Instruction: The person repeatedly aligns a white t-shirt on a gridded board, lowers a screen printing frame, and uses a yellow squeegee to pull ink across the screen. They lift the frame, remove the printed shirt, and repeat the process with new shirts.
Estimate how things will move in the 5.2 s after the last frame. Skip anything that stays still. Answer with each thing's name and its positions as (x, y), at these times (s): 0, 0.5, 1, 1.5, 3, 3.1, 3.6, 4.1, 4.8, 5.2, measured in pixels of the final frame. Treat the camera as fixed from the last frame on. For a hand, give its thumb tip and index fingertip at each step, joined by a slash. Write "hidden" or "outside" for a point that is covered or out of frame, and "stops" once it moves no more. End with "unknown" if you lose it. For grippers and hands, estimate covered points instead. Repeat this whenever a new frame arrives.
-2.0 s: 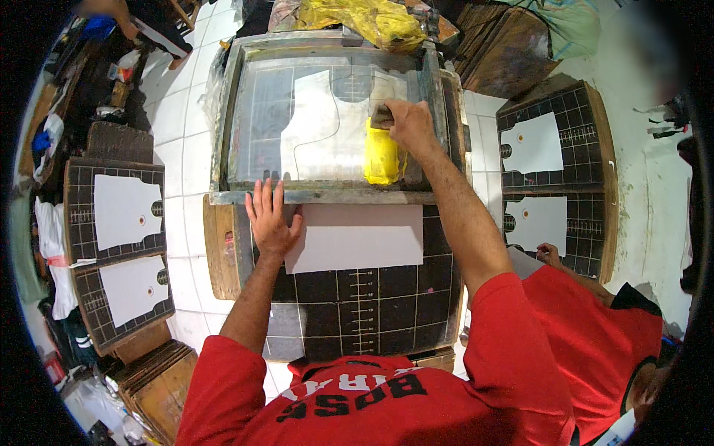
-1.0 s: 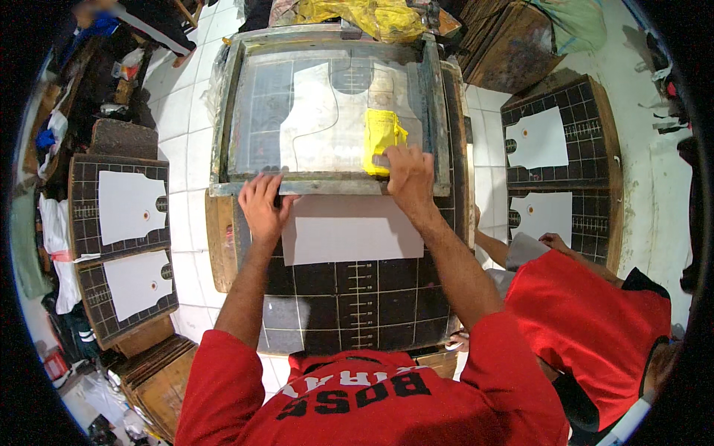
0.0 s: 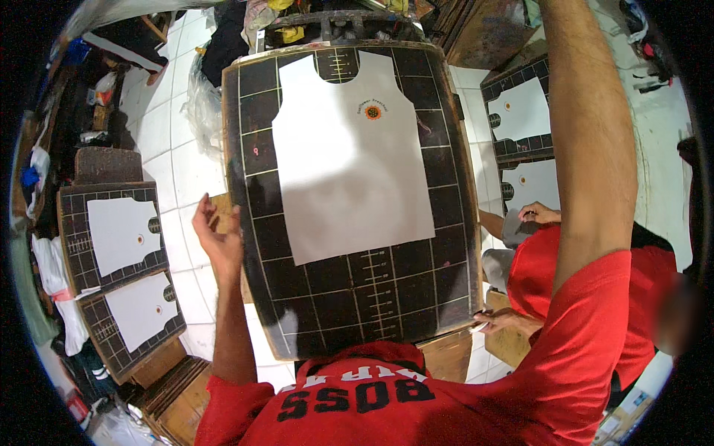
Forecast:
screen printing frame: (300, 24) (279, 11) (308, 94) (307, 103) (270, 111) (270, 106) (270, 134) stops
small squeegee: (448, 1) outside (402, 160) (383, 135) (333, 185) (333, 185) (333, 185) hidden hidden hidden
left hand: (235, 211)/(206, 196) (171, 228)/(136, 211) (212, 164)/(243, 159) (252, 193)/(265, 194) (244, 167)/(261, 168) (234, 165)/(249, 166) (244, 190)/(255, 192) (205, 362)/(204, 361) (110, 311)/(116, 317) (87, 289)/(91, 311)
right hand: outside outside (385, 134)/(402, 124) (390, 142)/(387, 132) (230, 271)/(222, 244) (246, 301)/(233, 275) (336, 263)/(350, 244) (165, 286)/(157, 276) (83, 240)/(77, 236) (79, 208)/(75, 201)

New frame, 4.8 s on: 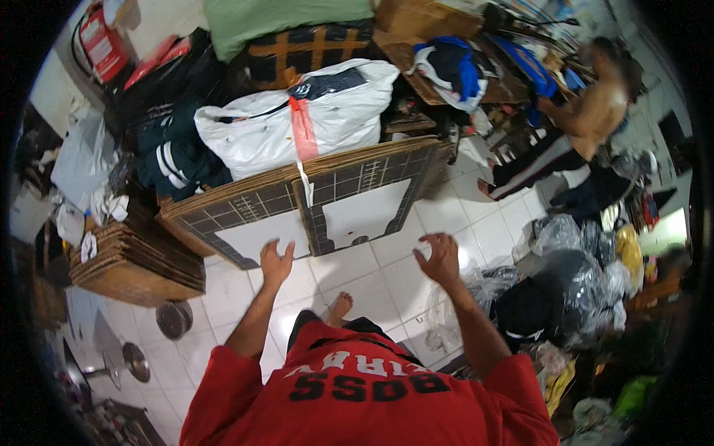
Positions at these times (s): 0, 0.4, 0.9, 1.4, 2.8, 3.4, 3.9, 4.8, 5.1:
white fabric strip: (306, 185) (306, 185) (306, 185) (306, 185) (298, 270) (226, 307) (194, 282) hidden hidden
stack of gridded wooden boards: (307, 201) (315, 207) (317, 216) (331, 235) (335, 214) (272, 244) (283, 268) (260, 288) (261, 299)
left hand: (293, 243)/(277, 239) (307, 176)/(271, 174) (292, 192)/(269, 188) (283, 219)/(269, 211) (317, 256)/(307, 280) (226, 337)/(225, 328) (175, 277)/(202, 284) (213, 328)/(220, 333) (241, 361)/(245, 364)
right hand: (416, 252)/(422, 240) (413, 174)/(416, 155) (438, 178)/(431, 166) (454, 181)/(449, 177) (364, 191)/(357, 184) (277, 215)/(280, 225) (329, 228)/(339, 239) (268, 238)/(281, 245) (251, 222)/(264, 227)

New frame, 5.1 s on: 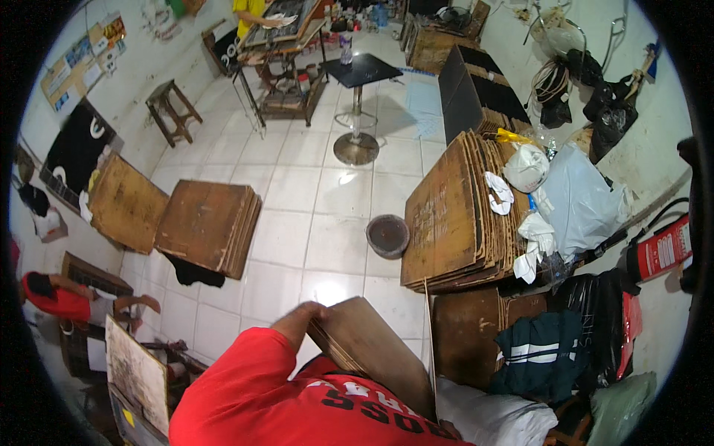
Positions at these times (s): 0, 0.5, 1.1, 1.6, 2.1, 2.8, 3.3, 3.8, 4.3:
white fabric strip: hidden hidden hidden hidden hidden hidden hidden outside (194, 415)
stack of gridded wooden boards: (374, 346) (373, 362) (367, 359) (372, 357) (375, 375) (355, 409) (294, 431) (245, 423) outside
left hand: (324, 318)/(320, 317) (320, 322)/(316, 327) (330, 314)/(325, 318) (336, 293)/(330, 314) (326, 329)/(314, 327) (302, 440)/(302, 439) outside outside (175, 404)/(175, 396)
right hand: (448, 402)/(438, 407) (442, 419)/(432, 425) (421, 395)/(434, 386) (408, 407)/(406, 404) (452, 415)/(444, 422) (430, 385)/(444, 377) (293, 379)/(306, 371) (231, 368)/(244, 371) (193, 398)/(194, 406)

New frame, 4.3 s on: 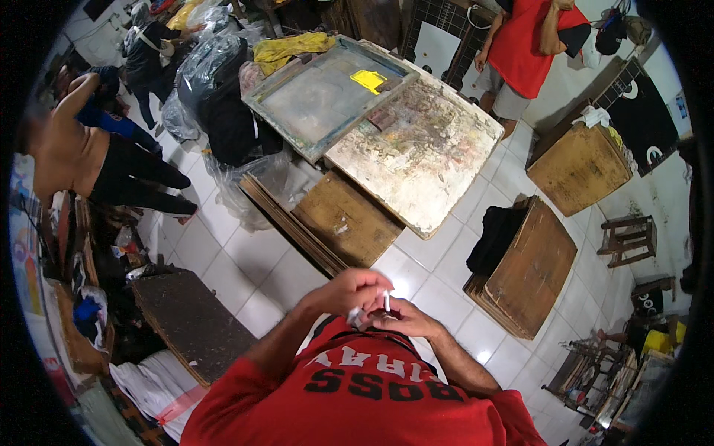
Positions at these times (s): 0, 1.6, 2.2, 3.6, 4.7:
screen printing frame: (327, 96) (320, 76) (288, 25) (266, 31) (291, 34)
small squeegee: (380, 116) (373, 51) outside outside outside
small red packet: (388, 316) (385, 95) (330, 195) hidden hidden
white fabric strip: (357, 316) (333, 145) hidden (428, 212) (363, 215)
left hand: (379, 291)/(390, 292) (313, 121)/(307, 121) (346, 192)/(313, 216) (433, 189)/(422, 189) (355, 260)/(351, 283)
right hand: (379, 315)/(368, 296) (369, 53)/(372, 43) outside outside outside

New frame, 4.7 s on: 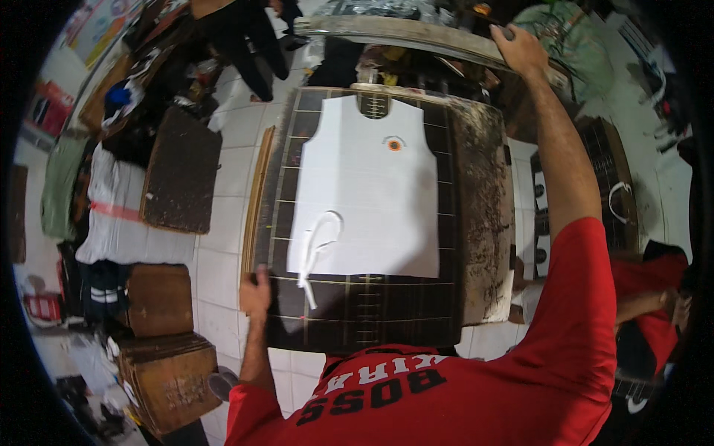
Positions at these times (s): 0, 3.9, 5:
screen printing frame: (430, 42) hidden (447, 4)
gridded board with white shirt: (363, 214) (412, 222) (420, 202)
left hand: (268, 269)/(255, 277) (328, 278)/(303, 265) (440, 120)/(431, 103)
right hand: (491, 31)/(509, 25) outside outside

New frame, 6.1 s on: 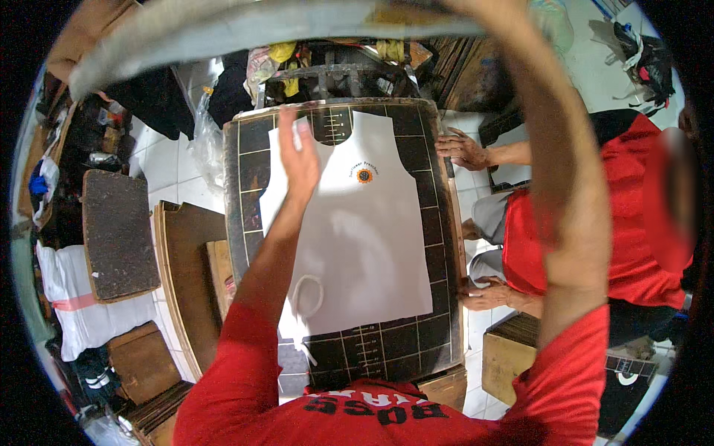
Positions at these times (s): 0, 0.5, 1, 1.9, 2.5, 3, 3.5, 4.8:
screen printing frame: (279, 28) (311, 162) (307, 160) (305, 164) (305, 30) (306, 49) (284, 38) (289, 45)
small squeegee: hidden (370, 206) (365, 167) (374, 218) outside (452, 17) outside hidden
gridded board with white shirt: hidden hidden hidden hidden (189, 296) (176, 286) (140, 328) (345, 265)
left hand: (302, 126)/(286, 108) (255, 239)/(263, 237) (290, 257)/(269, 229) (287, 247)/(268, 228) (175, 288)/(183, 289) (168, 295)/(169, 296) (176, 388)/(178, 392) (283, 357)/(258, 350)
right hand: outside (364, 217)/(374, 204) (377, 177)/(371, 167) (372, 216)/(378, 207) outside (420, 6)/(450, 5) outside outside

